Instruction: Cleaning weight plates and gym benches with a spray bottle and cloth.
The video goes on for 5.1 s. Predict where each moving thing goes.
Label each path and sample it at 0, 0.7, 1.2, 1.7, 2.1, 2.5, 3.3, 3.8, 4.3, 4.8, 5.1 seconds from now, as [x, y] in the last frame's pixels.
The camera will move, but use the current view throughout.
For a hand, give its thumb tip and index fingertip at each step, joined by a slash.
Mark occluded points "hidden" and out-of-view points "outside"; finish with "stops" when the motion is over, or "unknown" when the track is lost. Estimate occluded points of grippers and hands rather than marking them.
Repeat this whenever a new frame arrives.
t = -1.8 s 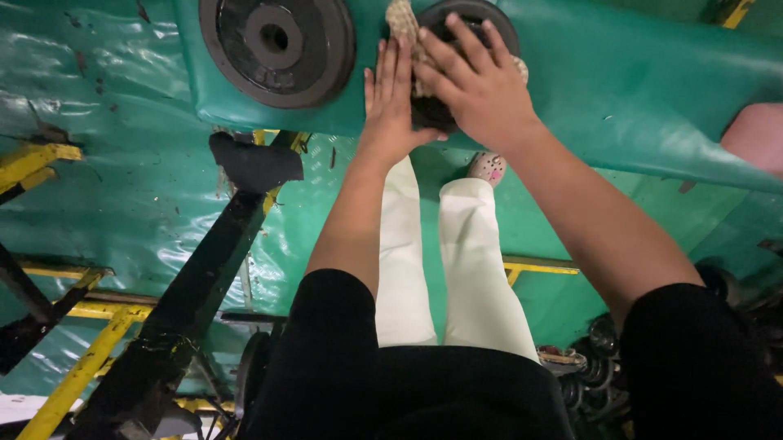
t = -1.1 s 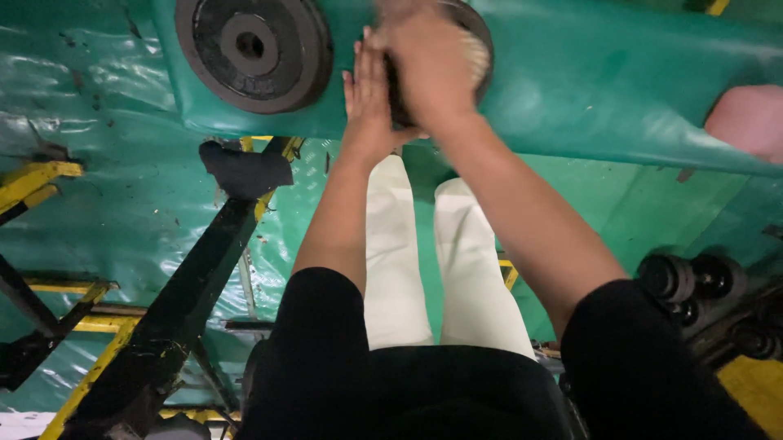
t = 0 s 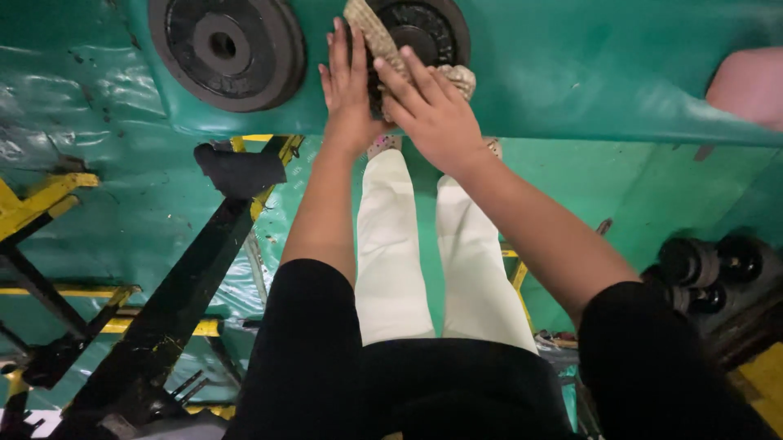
small black weight plate: [414, 49] [407, 58] [404, 60] [481, 83] [504, 99] [482, 111] [473, 116] [453, 106] [530, 104] [503, 110] [502, 97]
beige checkered cloth: [406, 64] [461, 55] [461, 59] [491, 52] [520, 64] [503, 78] [507, 83] [488, 88] [564, 99] [507, 128] [505, 98]
left hand: [402, 114]/[354, 31] [408, 129]/[381, 27] [407, 119]/[421, 59] [467, 120]/[464, 70] [526, 117]/[503, 38] [491, 151]/[463, 59] [476, 169]/[461, 90] [465, 150]/[505, 87] [527, 137]/[582, 91] [515, 187]/[527, 92] [513, 103]/[455, 36]
right hand: [400, 112]/[392, 95] [431, 107]/[458, 44] [434, 122]/[442, 57] [503, 90]/[504, 66] [505, 100]/[515, 59] [488, 121]/[518, 69] [492, 119]/[519, 74] [491, 135]/[500, 93] [548, 131]/[572, 103] [502, 153]/[514, 122] [502, 137]/[510, 112]

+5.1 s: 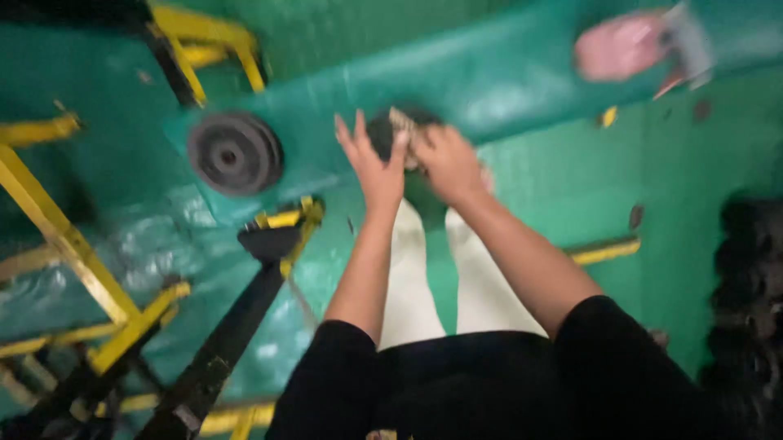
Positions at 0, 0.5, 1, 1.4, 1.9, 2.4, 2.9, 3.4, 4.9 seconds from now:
small black weight plate: [404, 137] [479, 269] hidden outside outside [382, 436] [391, 355] [377, 211] [347, 241]
beige checkered cloth: [409, 137] [516, 332] hidden hidden outside outside outside outside [491, 256]
left hand: [408, 138]/[358, 113] [460, 258]/[404, 172] unknown
right hand: [420, 162]/[415, 144] [528, 309]/[515, 279] unknown

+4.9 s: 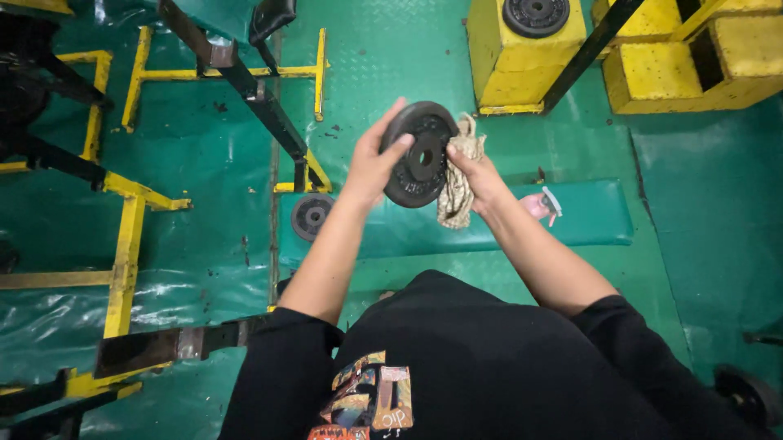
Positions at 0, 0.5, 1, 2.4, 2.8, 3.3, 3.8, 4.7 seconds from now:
small black weight plate: [421, 155] [421, 171] [360, 238] [440, 253] [433, 411] outside outside outside
beige checkered cloth: [460, 177] [461, 139] [416, 202] hidden [454, 289] hidden hidden hidden
left hand: [411, 140]/[402, 102] [424, 167]/[423, 133] [364, 229]/[354, 209] [484, 285]/[392, 289] [493, 413]/outside outside outside outside
right hand: [450, 148]/[442, 140] [447, 163]/[448, 131] [420, 221]/[416, 197] [449, 233]/[412, 217] [474, 373]/[379, 376] outside outside outside

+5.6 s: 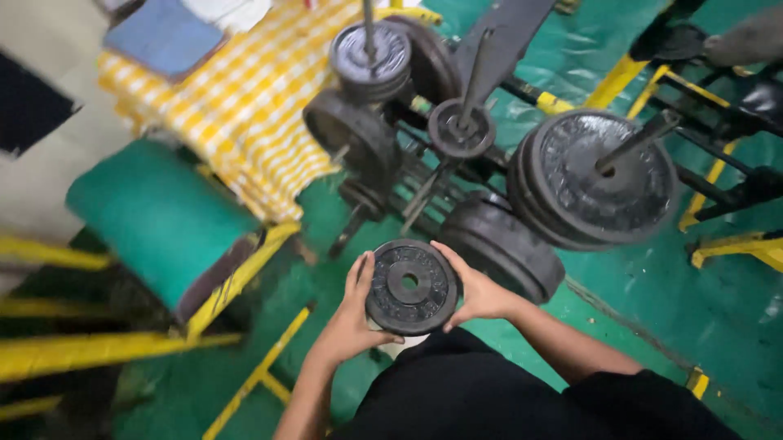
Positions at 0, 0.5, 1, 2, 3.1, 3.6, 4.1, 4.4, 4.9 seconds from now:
small black weight plate: [410, 285] [435, 178] [455, 147] [463, 54] [482, 34] [476, 53] [473, 64] [472, 70] [469, 77]
left hand: [402, 346]/[367, 249] [410, 227]/[407, 137] [412, 185]/[444, 96] [411, 93]/outside [433, 70]/outside [431, 86]/outside [430, 96]/[466, 3] [429, 99]/[465, 11] [427, 106]/[463, 22]
right hand: [446, 333]/[435, 241] [453, 232]/[471, 154] [452, 205]/[502, 136] [452, 121]/[525, 42] [473, 96]/[540, 24] [469, 110]/[531, 47] [469, 120]/[521, 64] [466, 124]/[519, 69] [462, 131]/[515, 82]

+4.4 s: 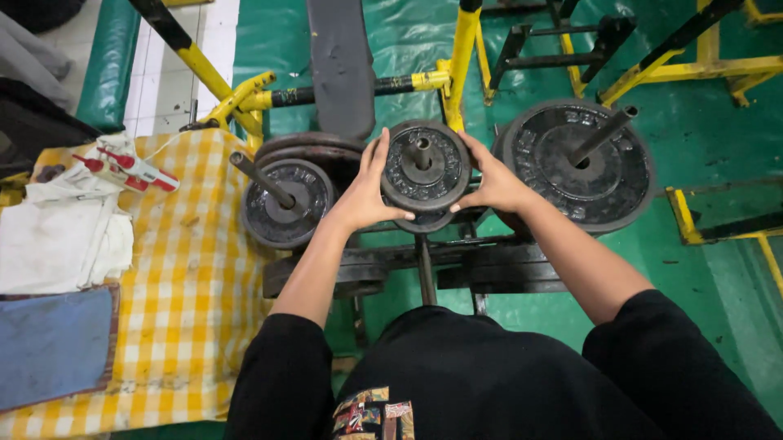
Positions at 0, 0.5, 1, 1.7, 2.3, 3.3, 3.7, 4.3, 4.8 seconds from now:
small black weight plate: [425, 166] [423, 170] [423, 180] [419, 185] [418, 192] [420, 199] [420, 193] [420, 193] hidden
left hand: [410, 220]/[383, 126] [409, 225]/[386, 134] [412, 229]/[392, 148] [412, 231]/[394, 159] [414, 237]/[397, 171] [425, 248]/[403, 180] [424, 252]/[400, 192] [683, 349]/[692, 313] outside
right hand: [454, 211]/[458, 131] [450, 215]/[458, 139] [442, 224]/[457, 143] [435, 228]/[451, 153] [435, 235]/[447, 162] [431, 250]/[433, 179] [424, 252]/[440, 188] [671, 333]/[670, 299] outside

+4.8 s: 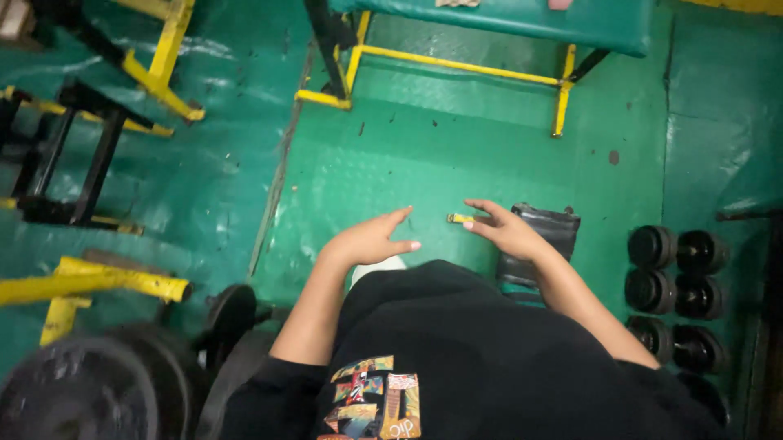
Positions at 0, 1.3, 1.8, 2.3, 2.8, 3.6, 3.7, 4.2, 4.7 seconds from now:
beige checkered cloth: [458, 2] [458, 2] [458, 2] [458, 2] [458, 2] [458, 2] [458, 2] [462, 3] outside
left hand: [416, 246]/[407, 207] [416, 12]/[400, 15] outside outside outside outside outside outside outside
right hand: [469, 226]/[467, 203] outside outside outside outside outside outside [456, 2]/outside outside

